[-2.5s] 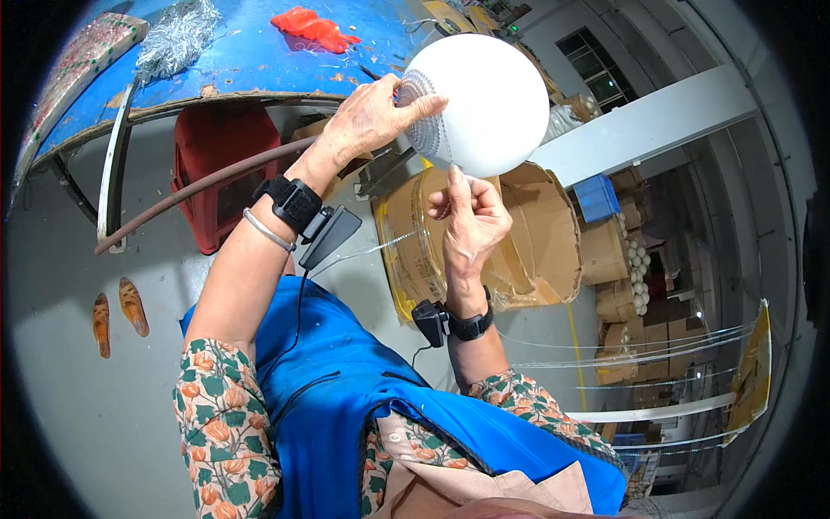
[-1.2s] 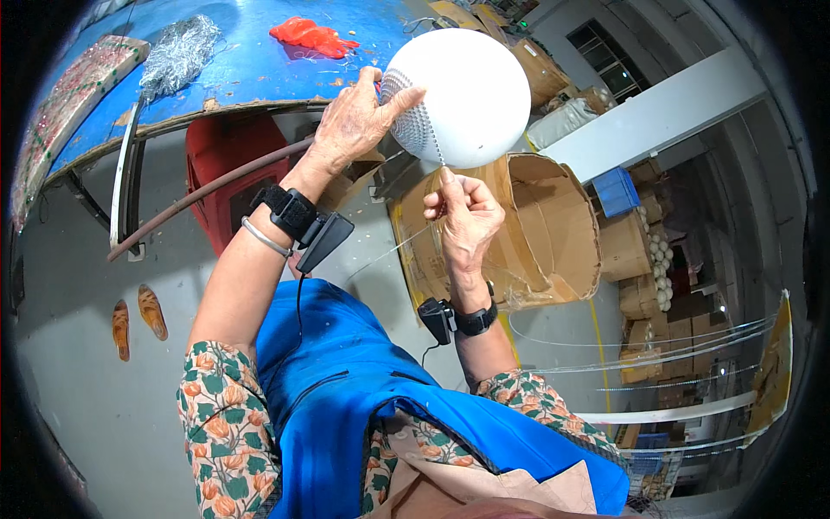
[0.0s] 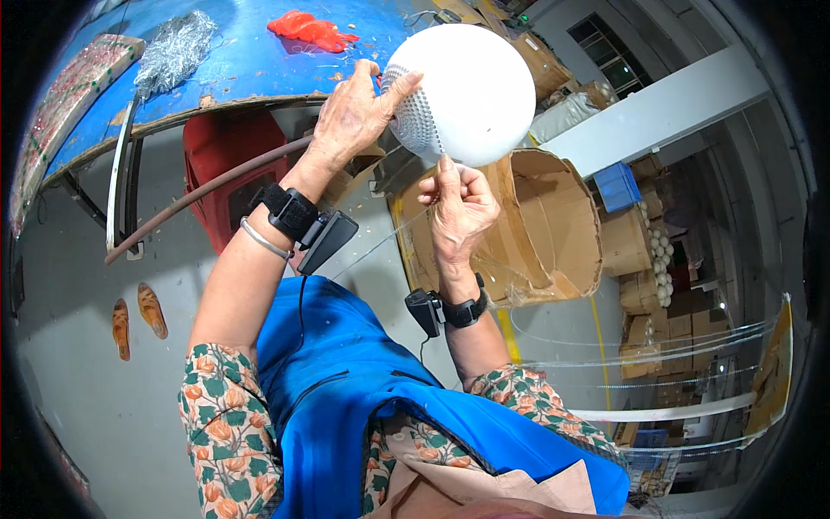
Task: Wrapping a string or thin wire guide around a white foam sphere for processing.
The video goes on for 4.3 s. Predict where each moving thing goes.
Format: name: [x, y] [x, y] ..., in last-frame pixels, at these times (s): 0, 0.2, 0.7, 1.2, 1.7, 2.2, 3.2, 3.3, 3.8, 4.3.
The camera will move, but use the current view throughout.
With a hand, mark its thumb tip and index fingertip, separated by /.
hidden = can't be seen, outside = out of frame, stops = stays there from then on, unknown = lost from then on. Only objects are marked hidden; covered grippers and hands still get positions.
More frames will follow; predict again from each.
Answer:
left hand: [419, 82]/[372, 77] [418, 78]/[370, 73] [419, 78]/[355, 73] [418, 78]/[365, 83] [416, 74]/[381, 88] [424, 94]/[371, 92] [427, 92]/[382, 87] [421, 89]/[379, 88] [422, 86]/[378, 83] [433, 122]/[382, 93]

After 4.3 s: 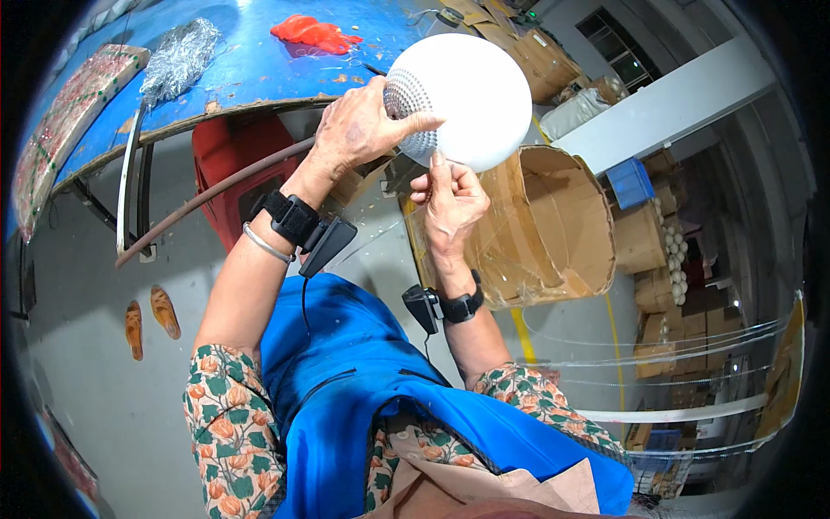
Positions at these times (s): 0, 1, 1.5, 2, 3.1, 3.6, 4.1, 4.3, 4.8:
white foam sphere: [458, 103] [458, 112] [465, 117] [460, 110] [465, 116] [463, 115] [463, 110] [467, 113] [473, 116]
silver bead string: [436, 141] [436, 151] [436, 156] [431, 163] [434, 158] [432, 156] [438, 159] [437, 158] [440, 152]
left hand: [435, 122]/[385, 95] [423, 93]/[378, 89] [429, 98]/[392, 106] [423, 95]/[379, 87] [423, 86]/[392, 91] [438, 121]/[393, 95] [430, 99]/[386, 92] [429, 103]/[388, 94] [431, 94]/[398, 92]

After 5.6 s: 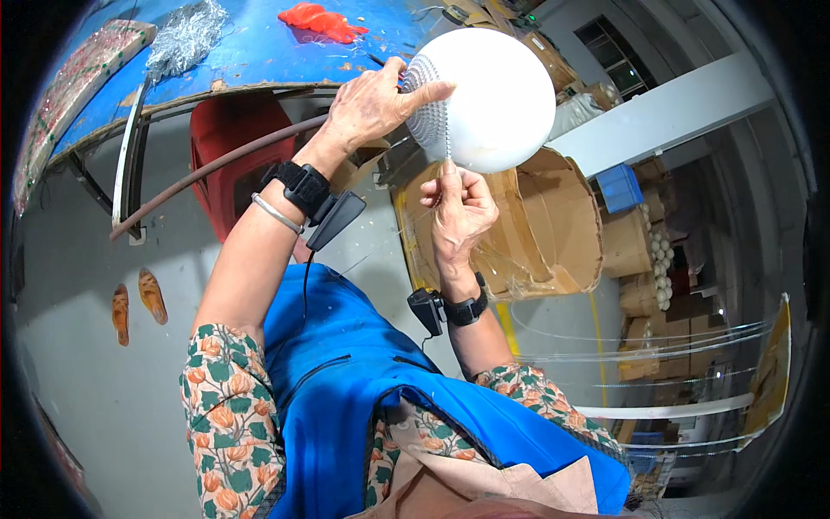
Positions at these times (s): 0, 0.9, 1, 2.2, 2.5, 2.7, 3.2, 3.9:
white foam sphere: [479, 100] [483, 101] [484, 101] [391, 72] [369, 64] [365, 62] [355, 55] [391, 77]
silver bead string: [447, 147] [452, 131] [452, 132] [328, 162] [316, 170] [313, 166] [305, 157] [329, 172]
left hand: [447, 96]/[396, 76] [446, 88]/[395, 84] [446, 87]/[394, 83] [327, 65]/[321, 54] [300, 58]/[301, 56] [302, 49]/[302, 53] [331, 45]/[332, 52] [320, 65]/[318, 70]
right hand: [452, 165]/[443, 176] [451, 146]/[440, 160] [450, 145]/[438, 160] [645, 439]/[648, 454] [654, 441]/[661, 448] [666, 457]/[686, 443] [654, 462]/[674, 449] [609, 351]/[607, 287]

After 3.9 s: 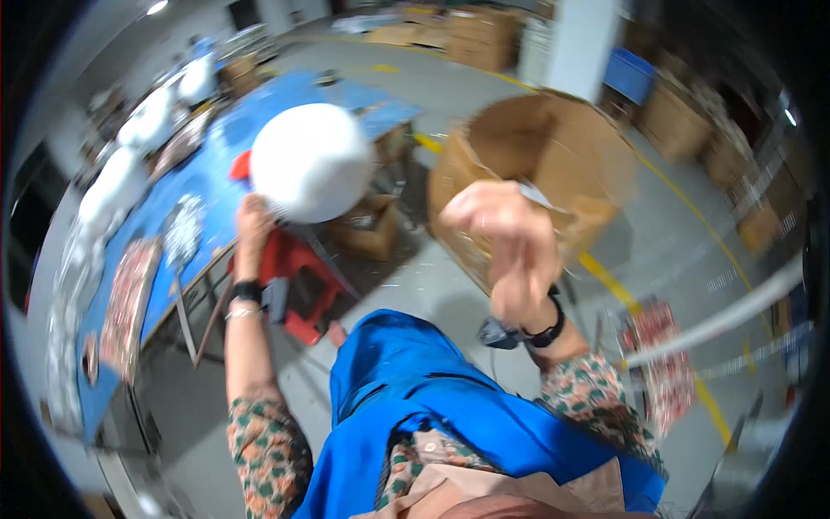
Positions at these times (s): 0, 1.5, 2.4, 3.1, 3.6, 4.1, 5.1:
white foam sphere: [311, 162] [294, 167] [298, 167] [301, 163] [300, 162] [291, 163] [303, 161]
silver bead string: [324, 259] [300, 257] [293, 226] [299, 225] stops
right hand: [536, 304]/[479, 224] [390, 134]/[378, 133] [303, 240]/[307, 248] [315, 235]/[320, 246] stops

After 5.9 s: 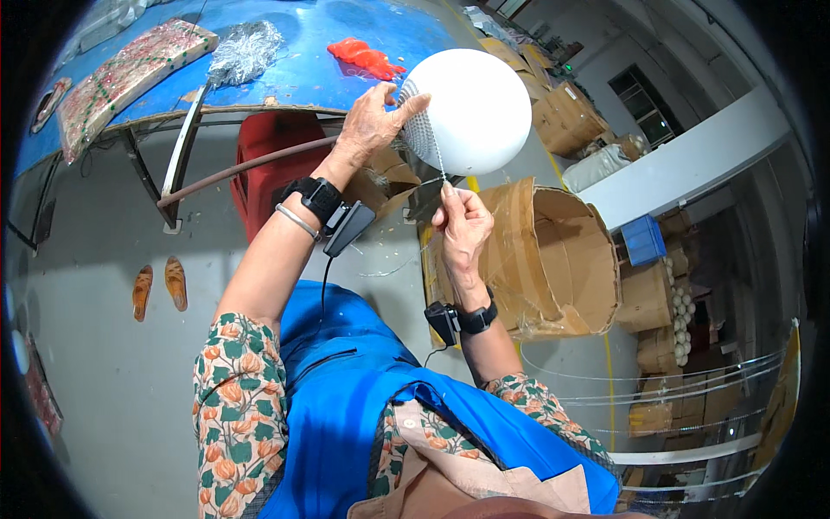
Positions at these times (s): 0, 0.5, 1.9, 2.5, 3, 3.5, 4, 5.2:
white foam sphere: [466, 112] [466, 119] [463, 126] [463, 127] [463, 126] [468, 127] [463, 129] [469, 140]
silver bead string: [441, 165] [442, 162] [447, 175] [449, 181] [449, 180] [445, 172] stops
left hand: [426, 104]/[392, 92] [423, 100]/[398, 104] [431, 105]/[393, 90] [430, 109]/[395, 97] [434, 111]/[395, 94] [440, 118]/[406, 106] [436, 105]/[395, 85] [444, 132]/[411, 113]
right hand: [447, 188]/[439, 199] [452, 179]/[442, 189] [453, 198]/[445, 206] [459, 204]/[449, 213] [457, 202]/[447, 214] [451, 188]/[444, 202] stops

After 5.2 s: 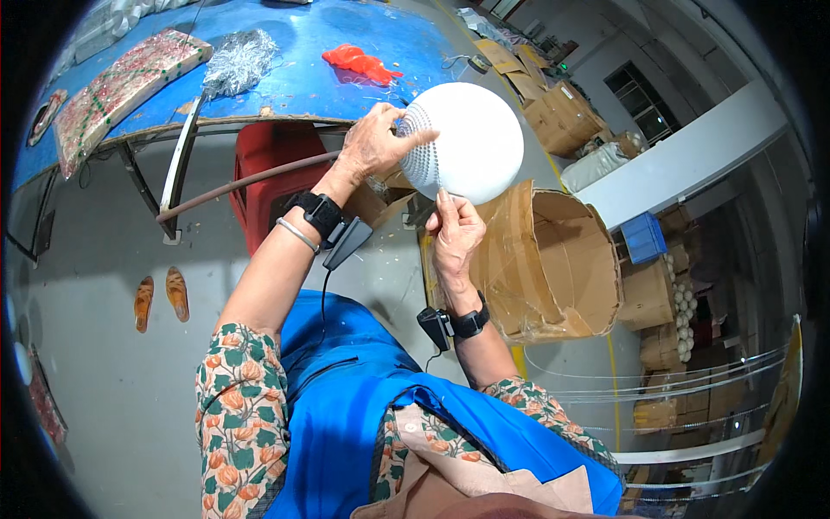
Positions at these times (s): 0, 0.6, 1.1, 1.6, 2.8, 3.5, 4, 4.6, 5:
silver bead string: [438, 176] [436, 187] [438, 195] [437, 188] [442, 186] [440, 195] [441, 184] stops
left hand: [435, 136]/[403, 118] [432, 118]/[395, 100] [434, 128]/[400, 115] [435, 117]/[402, 105] [435, 118]/[404, 107] [437, 123]/[400, 98] [430, 119]/[410, 124] [428, 108]/[409, 112] [425, 118]/[414, 120]
right hand: [445, 193]/[436, 207] [440, 210]/[432, 223] [444, 220]/[437, 234] [438, 211]/[431, 223] [446, 206]/[437, 218] [444, 221]/[436, 232] [444, 203]/[437, 216] unknown

